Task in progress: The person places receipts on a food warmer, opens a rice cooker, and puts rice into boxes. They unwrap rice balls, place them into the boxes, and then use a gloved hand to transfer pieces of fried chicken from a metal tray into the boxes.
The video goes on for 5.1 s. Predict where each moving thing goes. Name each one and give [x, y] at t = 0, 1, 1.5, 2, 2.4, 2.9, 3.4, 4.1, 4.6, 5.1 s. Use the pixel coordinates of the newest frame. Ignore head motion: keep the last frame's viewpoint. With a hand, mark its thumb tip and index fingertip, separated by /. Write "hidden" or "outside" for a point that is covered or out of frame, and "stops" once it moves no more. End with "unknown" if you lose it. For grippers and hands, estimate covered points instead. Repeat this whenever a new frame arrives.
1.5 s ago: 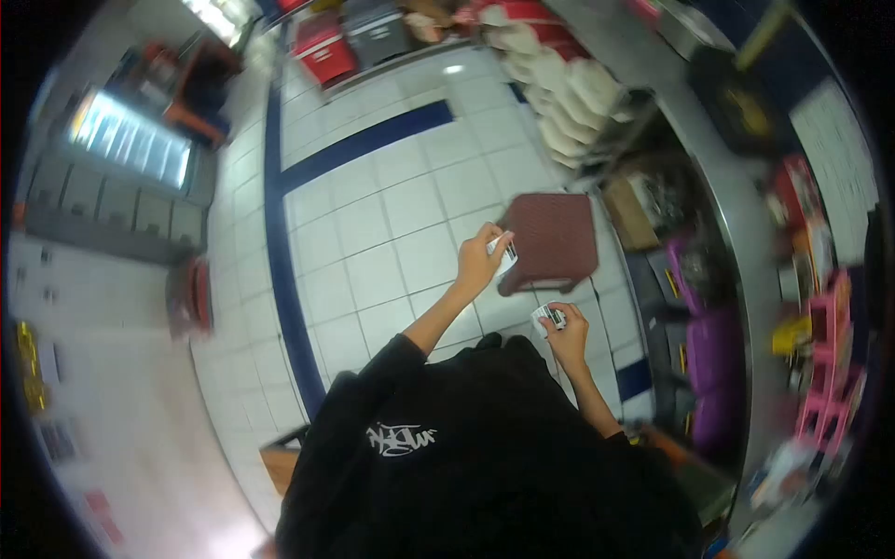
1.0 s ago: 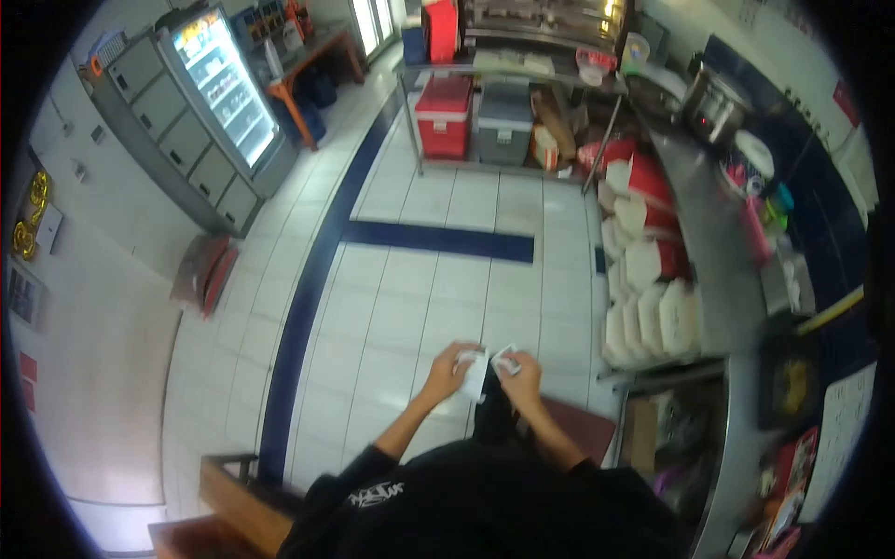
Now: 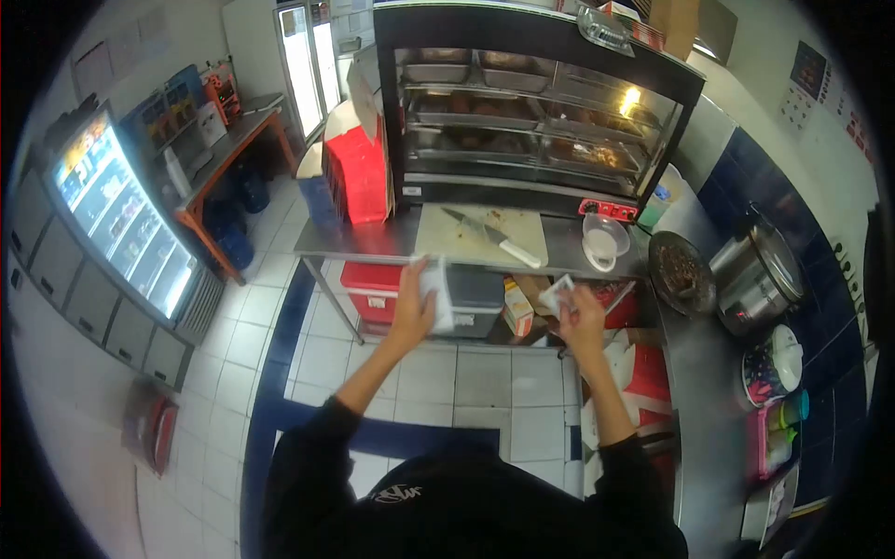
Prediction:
long white receipt: [436, 293] [463, 24] [465, 28] [464, 27] [467, 24] [467, 22] [473, 26] [460, 20] [450, 15] [450, 15]
short white receipt: [557, 295] [503, 26] [505, 26] [513, 21] [508, 17] [510, 19] stops
left hand: [430, 288]/[425, 256] [464, 35]/outside [457, 39]/[457, 3] [461, 39]/[456, 1] [463, 21]/[453, 1] [462, 2]/outside [475, 5]/[468, 2] outside unknown
right hand: [565, 300]/[561, 292] [510, 15]/[504, 6] [508, 14]/[505, 7] [512, 8]/[513, 6] [506, 5]/[506, 3] [504, 6]/[510, 5] outside outside unknown

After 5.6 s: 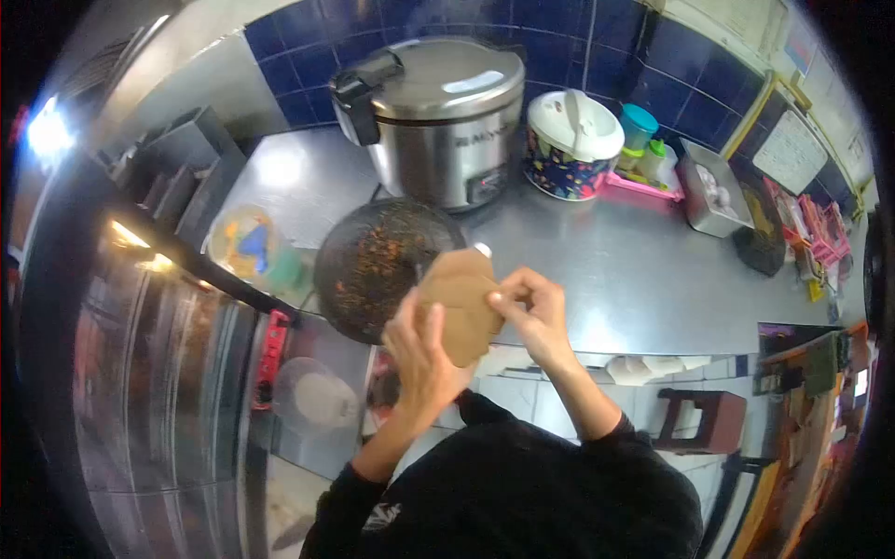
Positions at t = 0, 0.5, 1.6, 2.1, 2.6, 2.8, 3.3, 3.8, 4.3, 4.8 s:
brown paper box: [459, 307] [539, 283] [527, 285] [524, 288] [526, 282] stops
brown paper box: [461, 296] [590, 261] [586, 269] stops
white rice cooker lid: [575, 124] [575, 124] [586, 91] [576, 79] [588, 150] stops
gray cooler lid: hidden hidden [356, 491] [356, 491] [356, 491] [356, 491] [356, 491] [367, 487] [341, 526] [303, 539]
left hand: [470, 336]/[435, 294] [555, 305]/[524, 285] [543, 302]/[512, 280] [543, 305]/[512, 282] [544, 302]/[516, 279] [550, 301]/[510, 279] [454, 429]/[415, 422] [354, 463]/[351, 460] [323, 498]/[319, 500] [336, 491]/[328, 475]
right hand: [493, 287]/[498, 289] [613, 267]/[615, 257] [604, 49]/[596, 59] [597, 31]/[592, 47] [610, 171]/[618, 148] [607, 175]/[616, 155] [605, 280]/[613, 263] [448, 511]/[443, 510] [373, 540]/[368, 521] outside

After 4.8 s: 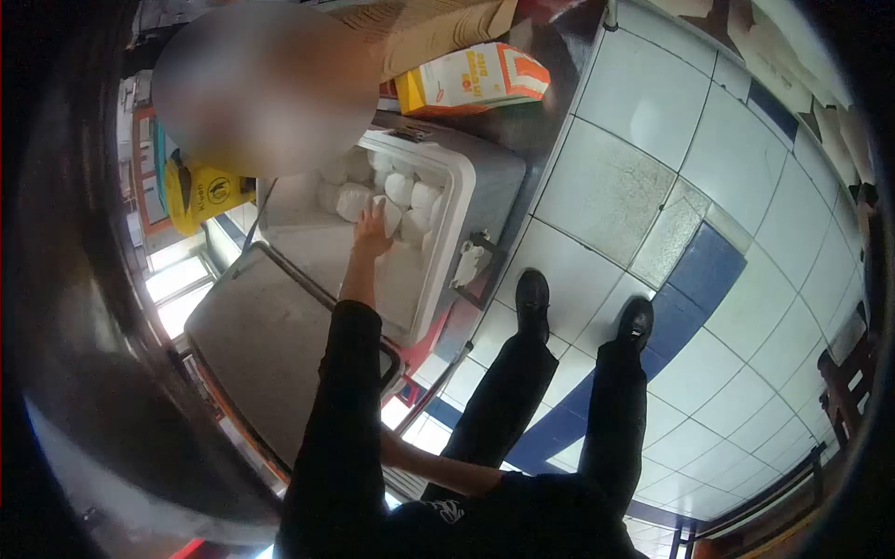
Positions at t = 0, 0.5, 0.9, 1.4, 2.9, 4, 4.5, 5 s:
gray cooler lid: [273, 349] [335, 394] [335, 394] [335, 394] [335, 394] hidden hidden hidden
white rice ball: [380, 214] [362, 217] hidden hidden hidden hidden hidden hidden
white paper wrapper: [380, 214] [361, 218] hidden hidden hidden hidden hidden hidden
left hand: [389, 232]/[380, 197] [397, 220]/[357, 208] unknown
right hand: [348, 445]/[339, 418] [446, 456]/[436, 430] unknown

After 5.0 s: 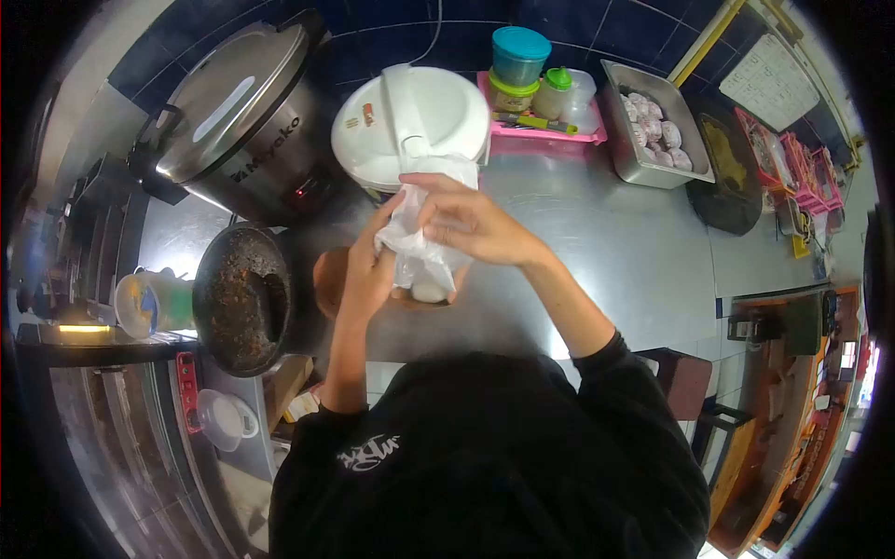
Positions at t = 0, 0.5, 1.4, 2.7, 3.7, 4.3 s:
white paper wrapper: [424, 235] [688, 138] [666, 133] [725, 141] hidden hidden
red-printed paper wrapper: hidden hidden hidden [570, 201] [309, 279] [290, 286]
red rice ball: hidden hidden hidden [647, 199] [252, 306] [235, 302]
left hand: [421, 241]/[416, 212] [525, 249]/[513, 221] [493, 237]/[473, 217] [588, 229]/[575, 178] [266, 293]/[282, 272] [254, 286]/[274, 263]
right hand: [423, 226]/[422, 224] [680, 137]/[686, 132] [659, 105]/[661, 100] [576, 186]/[571, 166] [320, 239]/[325, 234] [310, 271]/[297, 259]

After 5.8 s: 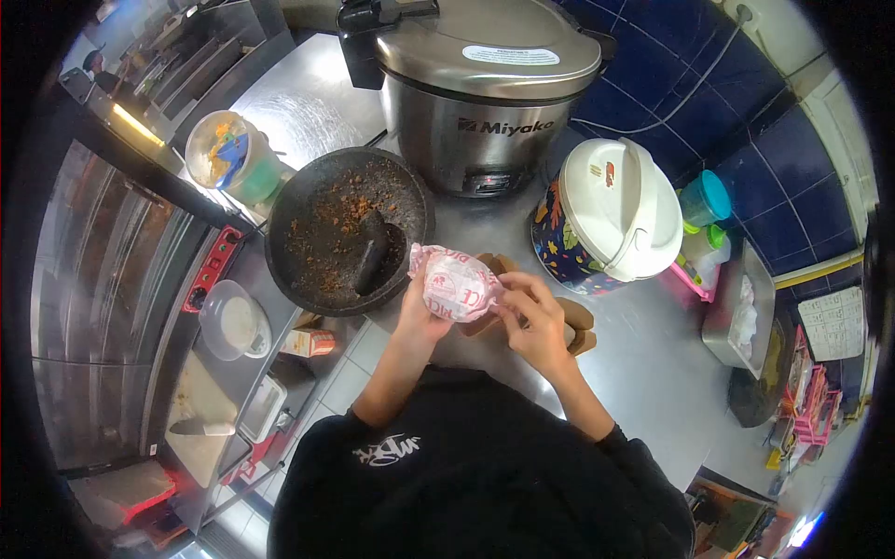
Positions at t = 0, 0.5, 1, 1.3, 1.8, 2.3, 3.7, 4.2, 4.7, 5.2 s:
red-printed paper wrapper: [457, 284] [458, 280] [487, 275] [486, 303] [481, 312] [479, 296] [715, 337] [741, 298] hidden hidden
red rice ball: [459, 285] [462, 283] [480, 310] [480, 310] [480, 310] [480, 310] [480, 310] [480, 310] [480, 310] hidden
left hand: [421, 251]/[446, 248] [421, 247]/[447, 244] [456, 269]/[454, 265] [466, 295]/[470, 278] [470, 324]/[477, 298] [486, 341]/[475, 332] [658, 405]/[674, 367] [511, 459]/[527, 431] [225, 477]/[220, 475] [196, 439]/[199, 444]
right hand: [500, 309]/[502, 300] [497, 298]/[505, 287] [533, 246]/[532, 254] [514, 291]/[513, 289] [487, 306]/[481, 295] [472, 320]/[477, 308] [722, 337]/[733, 332] [732, 307]/[737, 304] [712, 334]/[730, 323] [102, 456]/[91, 457]

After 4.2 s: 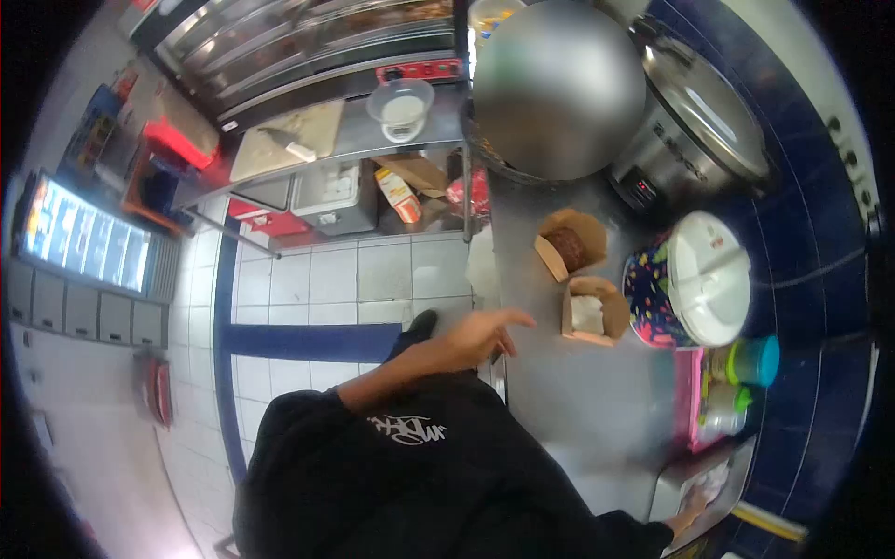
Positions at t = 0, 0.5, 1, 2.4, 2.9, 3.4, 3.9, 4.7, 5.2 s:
metal tray of fried chicken: hidden hidden hidden [196, 38] [196, 38] [196, 38] [205, 33] [206, 74] [246, 115]
left hand: [492, 332]/[527, 321] [273, 167]/[270, 165] [273, 148]/[269, 153] [225, 86]/[231, 82] [184, 82]/[206, 71] [168, 83]/[190, 72] [198, 38]/[191, 33] [196, 115]/[192, 105] [232, 131]/[227, 115]
right hand: [698, 483]/[702, 486] [724, 350]/[742, 356] [220, 63]/[211, 54] [228, 74]/[224, 69] [202, 91]/[199, 87] [198, 112]/[192, 110] [248, 35]/[239, 22] [213, 80]/[230, 61] [265, 125]/[279, 101]

